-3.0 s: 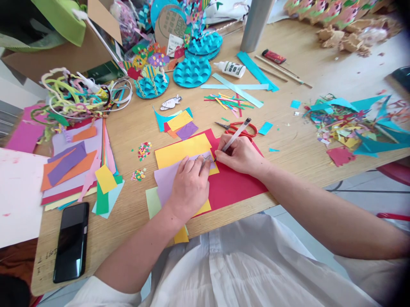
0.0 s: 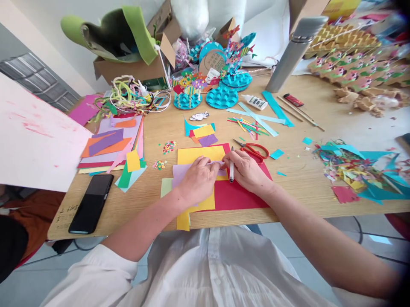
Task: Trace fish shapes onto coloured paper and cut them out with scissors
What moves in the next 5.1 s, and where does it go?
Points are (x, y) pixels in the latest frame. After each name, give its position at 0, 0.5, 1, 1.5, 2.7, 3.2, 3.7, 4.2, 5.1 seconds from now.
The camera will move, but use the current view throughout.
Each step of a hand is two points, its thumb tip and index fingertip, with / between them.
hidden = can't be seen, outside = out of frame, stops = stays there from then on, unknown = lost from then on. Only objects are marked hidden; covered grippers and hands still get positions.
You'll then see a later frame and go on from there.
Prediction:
clear pen with black ends: (232, 166) (232, 165) (233, 165) (228, 142) (214, 152) (214, 153) (215, 154) (214, 155) (227, 141)
left hand: (211, 174)/(219, 170) (212, 182)/(221, 172) (220, 188)/(223, 177) (220, 192)/(221, 177) (226, 193)/(223, 179) (228, 193)/(224, 179) (233, 193)/(225, 182) (236, 193)/(225, 182) (232, 192)/(223, 182)
right hand: (228, 162)/(225, 166) (227, 162)/(225, 166) (226, 162)/(226, 166) (212, 147)/(212, 158) (204, 159)/(209, 163) (204, 161)/(210, 165) (205, 163)/(211, 168) (206, 163)/(212, 167) (212, 146)/(219, 153)

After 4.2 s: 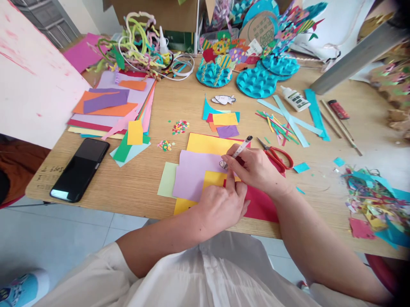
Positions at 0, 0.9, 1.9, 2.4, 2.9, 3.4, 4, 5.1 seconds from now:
clear pen with black ends: (238, 151) (265, 139) (262, 181) (257, 184) (253, 185) (254, 187) (258, 186) (259, 184)
left hand: (246, 199)/(236, 183) (243, 197)/(234, 182) (220, 167)/(228, 169) stops
right hand: (224, 158)/(229, 164) (244, 140)/(246, 151) (243, 176)/(244, 179) (241, 179)/(240, 182) (239, 181)/(238, 183) (239, 181)/(240, 185) (241, 179)/(244, 185) (242, 177)/(245, 183)

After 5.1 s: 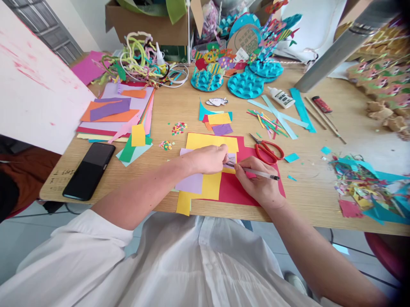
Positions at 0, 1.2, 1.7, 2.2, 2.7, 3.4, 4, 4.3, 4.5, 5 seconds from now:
clear pen with black ends: (252, 171) (238, 136) (237, 139) (236, 139) (235, 140) (234, 143) (234, 142) (235, 142) (235, 142) (290, 128)
left hand: (219, 162)/(224, 162) (222, 178)/(225, 165) (227, 180)/(221, 180) (228, 180)/(222, 179) stops
right hand: (237, 167)/(240, 172) (221, 139)/(226, 144) (222, 141)/(226, 149) (221, 142)/(225, 150) (220, 144)/(224, 151) (220, 146)/(224, 153) (220, 146)/(224, 153) (220, 146)/(224, 153) (220, 146)/(224, 153) (262, 122)/(258, 131)

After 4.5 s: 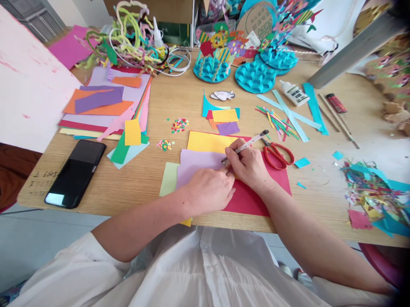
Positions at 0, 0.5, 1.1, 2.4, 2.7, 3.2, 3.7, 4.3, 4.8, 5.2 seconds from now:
clear pen with black ends: (245, 146) (322, 136) (260, 170) (298, 145) (289, 144) (263, 154) (259, 158) (258, 161) (253, 163) (252, 163)
small paper fish template: (226, 165) (226, 165) (236, 158) (269, 132) (253, 138) (235, 159) (234, 158) (233, 156) stops
left hand: (233, 188)/(228, 182) (232, 188)/(227, 182) (232, 180)/(227, 182) (214, 161)/(218, 153) (216, 164)/(220, 158) (215, 159)/(219, 159) (222, 164)/(229, 164) (220, 165)/(224, 168) (223, 170)/(220, 172) (222, 170)/(219, 173)
right hand: (228, 150)/(232, 158) (284, 127)/(277, 137) (245, 163)/(241, 160) (271, 142)/(276, 137) (261, 145)/(263, 140) (241, 155)/(242, 151) (241, 157)/(241, 154) (243, 157)/(236, 158) (239, 160)/(232, 159) (238, 161)/(232, 160)

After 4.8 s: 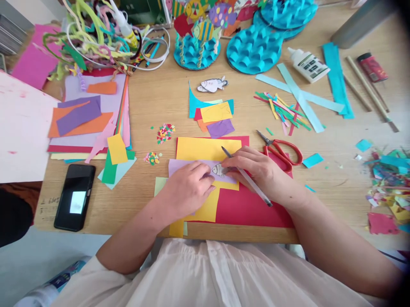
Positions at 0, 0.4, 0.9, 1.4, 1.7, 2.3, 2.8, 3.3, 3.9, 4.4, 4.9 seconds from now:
clear pen with black ends: (246, 176) (245, 176) (240, 177) (241, 176) (240, 176) (240, 176) (240, 176) (240, 176) (244, 173) (246, 173) (289, 154)
left hand: (213, 184)/(212, 184) (213, 184)/(211, 185) (213, 184)/(211, 185) (212, 183)/(211, 185) (212, 183)/(211, 184) (211, 182)/(211, 185) (211, 183)/(210, 185) (211, 182)/(211, 184) (217, 189)/(222, 178) stops
right hand: (231, 172)/(222, 171) (229, 174)/(222, 172) (226, 176)/(217, 171) (226, 176)/(218, 170) (225, 176)/(218, 170) (225, 175)/(219, 168) (226, 175)/(220, 168) (225, 175)/(219, 167) (227, 175)/(223, 166) (230, 173)/(224, 165) (249, 154)/(240, 148)

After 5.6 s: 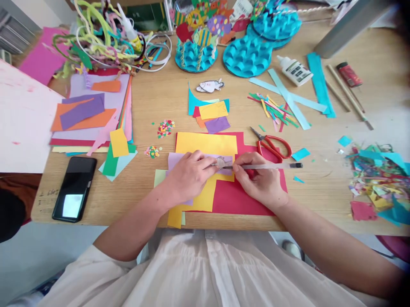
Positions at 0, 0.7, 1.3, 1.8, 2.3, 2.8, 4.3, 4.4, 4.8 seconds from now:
clear pen with black ends: (261, 166) (254, 172) (255, 173) (257, 173) (258, 174) (259, 170) (278, 171) (276, 171) (262, 172)
right hand: (234, 167)/(236, 170) (229, 171)/(233, 174) (230, 171)/(233, 175) (230, 171)/(234, 174) (232, 171)/(236, 175) (232, 169)/(238, 173) (242, 166)/(249, 171) (241, 167)/(248, 172) (235, 167)/(240, 173)

